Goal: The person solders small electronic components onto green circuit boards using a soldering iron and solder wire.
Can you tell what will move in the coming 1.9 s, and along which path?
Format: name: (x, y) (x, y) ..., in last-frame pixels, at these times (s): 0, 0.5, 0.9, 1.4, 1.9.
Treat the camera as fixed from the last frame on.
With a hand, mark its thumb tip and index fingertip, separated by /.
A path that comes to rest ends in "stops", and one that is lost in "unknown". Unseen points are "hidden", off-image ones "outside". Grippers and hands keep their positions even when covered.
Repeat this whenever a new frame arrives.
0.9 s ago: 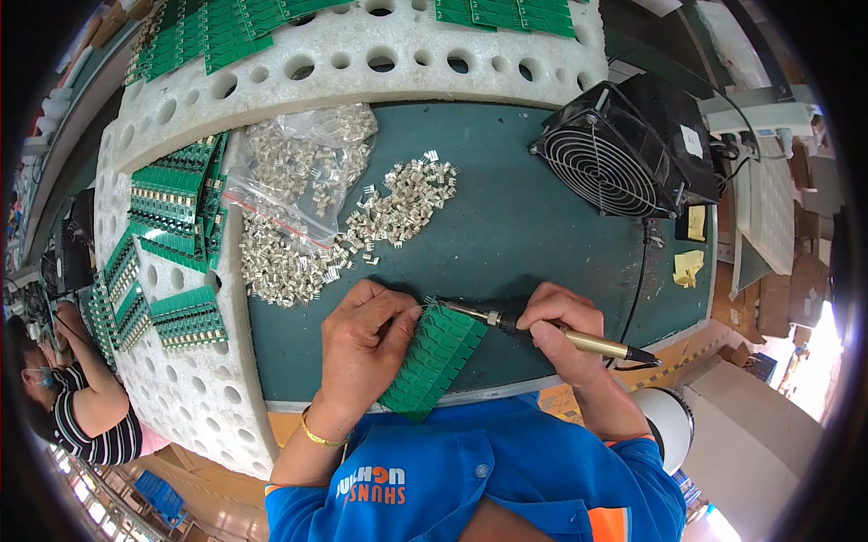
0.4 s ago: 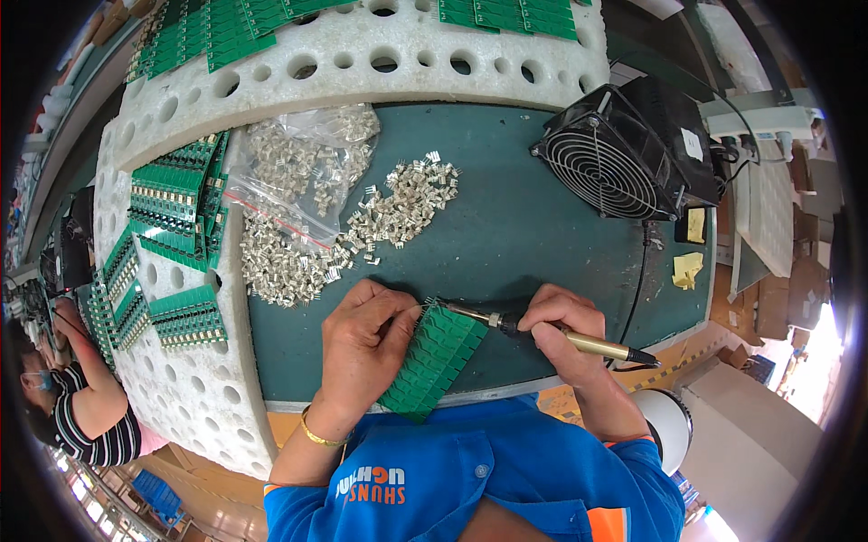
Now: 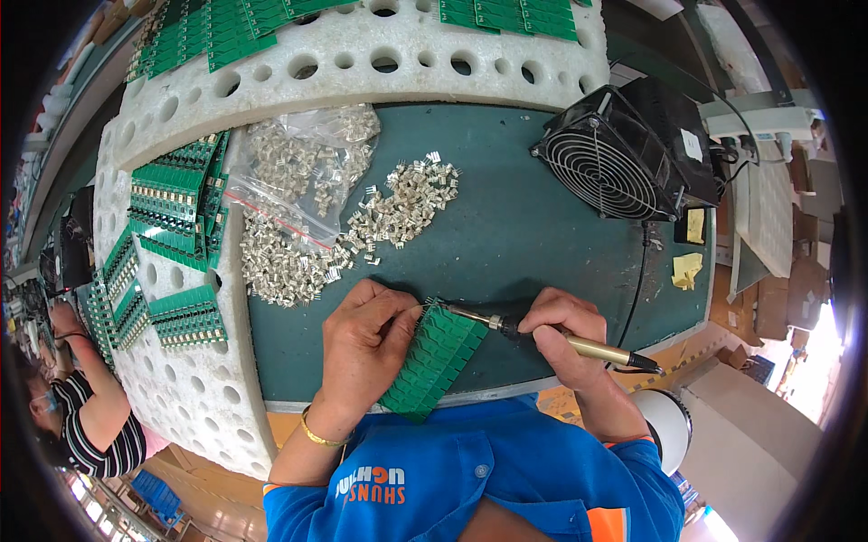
thin silver solder wire: (414, 309) (414, 309) (415, 308) (401, 306) (388, 312)
left hand: (415, 312)/(414, 307) (414, 313)/(415, 305) (416, 311)/(417, 306) (411, 308)/(408, 309) (393, 312)/(384, 313)
right hand: (527, 332)/(524, 327) (521, 339)/(521, 332) (515, 348)/(517, 337) (523, 352)/(525, 343) (512, 383)/(514, 347)

